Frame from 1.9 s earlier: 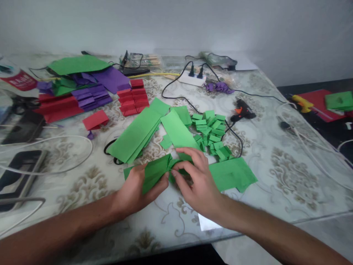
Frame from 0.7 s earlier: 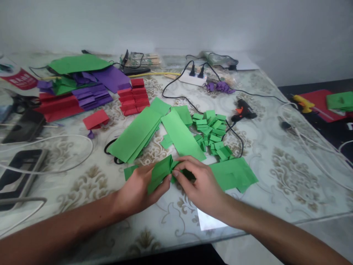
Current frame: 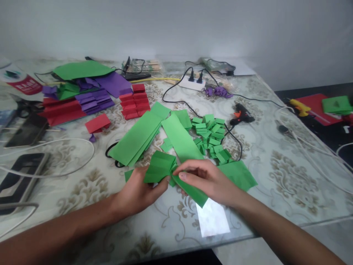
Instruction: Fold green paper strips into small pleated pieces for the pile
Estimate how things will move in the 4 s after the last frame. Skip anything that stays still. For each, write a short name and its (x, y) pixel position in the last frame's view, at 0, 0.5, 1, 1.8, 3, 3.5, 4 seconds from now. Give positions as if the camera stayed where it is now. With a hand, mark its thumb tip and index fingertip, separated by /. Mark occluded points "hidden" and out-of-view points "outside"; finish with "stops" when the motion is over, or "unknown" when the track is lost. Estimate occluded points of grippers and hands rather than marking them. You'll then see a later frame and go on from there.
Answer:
pleated green paper piece: (173, 174) (171, 168) (171, 171) (171, 177) (171, 184) (174, 184) (178, 178)
left hand: (167, 177)/(166, 183) (167, 172)/(168, 174) (169, 175)/(166, 186) (169, 176)/(162, 186) (171, 184)/(165, 188) (163, 181)/(161, 170) (163, 189)/(176, 178)
right hand: (177, 175)/(174, 178) (184, 174)/(177, 170) unknown

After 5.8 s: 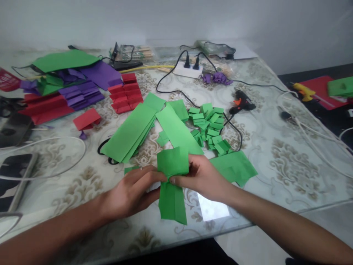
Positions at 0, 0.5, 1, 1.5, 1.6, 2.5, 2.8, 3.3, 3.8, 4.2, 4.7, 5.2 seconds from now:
pleated green paper piece: (171, 180) (173, 183) (172, 182) (173, 180) (174, 180) (172, 180) (171, 182) (172, 180) (174, 182) (178, 183) (176, 181) (175, 178)
left hand: (161, 186)/(166, 182) (165, 188)/(166, 182) (163, 185)/(166, 180) (164, 184)/(169, 179) (164, 184)/(169, 178) (165, 185)/(167, 179) (165, 185)/(168, 180) (165, 184)/(169, 179) (167, 184)/(171, 180) (169, 187)/(173, 182) (165, 186)/(167, 177) (168, 176)/(166, 182)
right hand: (168, 183)/(171, 174) (173, 181)/(173, 175) (170, 187)/(170, 170) (169, 187)/(171, 172) (169, 187)/(170, 172) (170, 182)/(171, 173) (168, 185)/(169, 173) (172, 182)/(172, 173) (173, 183)/(171, 175) (174, 186)/(174, 178) (172, 183)/(171, 171) (171, 179)/(177, 169)

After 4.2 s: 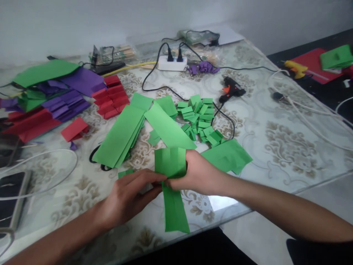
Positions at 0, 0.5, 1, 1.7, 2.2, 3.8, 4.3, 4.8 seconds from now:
pleated green paper piece: (170, 181) (168, 179) (166, 177) (165, 175) (164, 176) (165, 175) (163, 177) (162, 176)
left hand: (161, 186)/(165, 181) (158, 186)/(159, 176) (158, 175)/(159, 182) (158, 176)/(158, 182) (157, 176)/(157, 183) (157, 181)/(160, 183) unknown
right hand: (167, 184)/(166, 176) (164, 182)/(163, 170) (162, 178)/(167, 167) (161, 175)/(163, 160) (158, 176)/(161, 160) (157, 182)/(164, 164) (156, 180)/(161, 166) (158, 178)/(161, 168)

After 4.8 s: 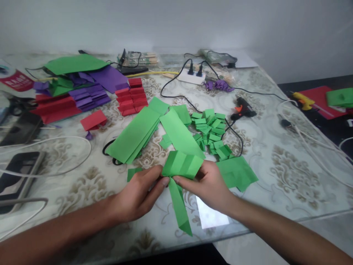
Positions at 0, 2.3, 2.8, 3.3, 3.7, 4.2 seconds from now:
pleated green paper piece: (174, 179) (173, 181) (174, 179) (173, 175) (169, 173) (172, 183)
right hand: (171, 181)/(174, 171) (170, 180)/(172, 168) (172, 176)/(173, 168) (173, 172)/(182, 151) (184, 188)/(176, 182) (177, 204)/(166, 210)

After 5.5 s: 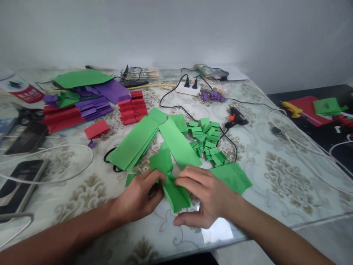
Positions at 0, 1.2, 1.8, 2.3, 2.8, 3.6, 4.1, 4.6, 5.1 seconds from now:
pleated green paper piece: (169, 180) (169, 173) (168, 174) (171, 180) (170, 179) (170, 178) (169, 173) stops
left hand: (159, 186)/(164, 185) (164, 189)/(172, 178) (160, 170)/(157, 153) (169, 180)/(168, 173) (165, 177)/(165, 177) (164, 178)/(164, 174) (167, 174)/(163, 168) (167, 177)/(165, 176) (168, 177)/(165, 183)
right hand: (172, 229)/(175, 190) (176, 175)/(173, 177) (178, 175)/(171, 175) (177, 176)/(168, 172) (180, 167)/(182, 152) (177, 166)/(191, 148) (175, 170)/(173, 169) (174, 174)/(174, 176) (174, 177)/(170, 177)

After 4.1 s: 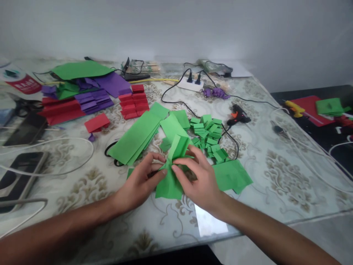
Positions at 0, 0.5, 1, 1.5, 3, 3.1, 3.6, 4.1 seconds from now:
left hand: (169, 169)/(164, 164) (168, 172)/(166, 171) (169, 172)/(166, 178) (169, 169)/(166, 177) (167, 175)/(164, 180) stops
right hand: (176, 166)/(174, 164) (175, 170)/(175, 172) (175, 173)/(172, 172) (175, 175)/(170, 172) (175, 169)/(181, 172) (174, 170)/(181, 174) (173, 171)/(179, 176) (170, 174)/(180, 181)

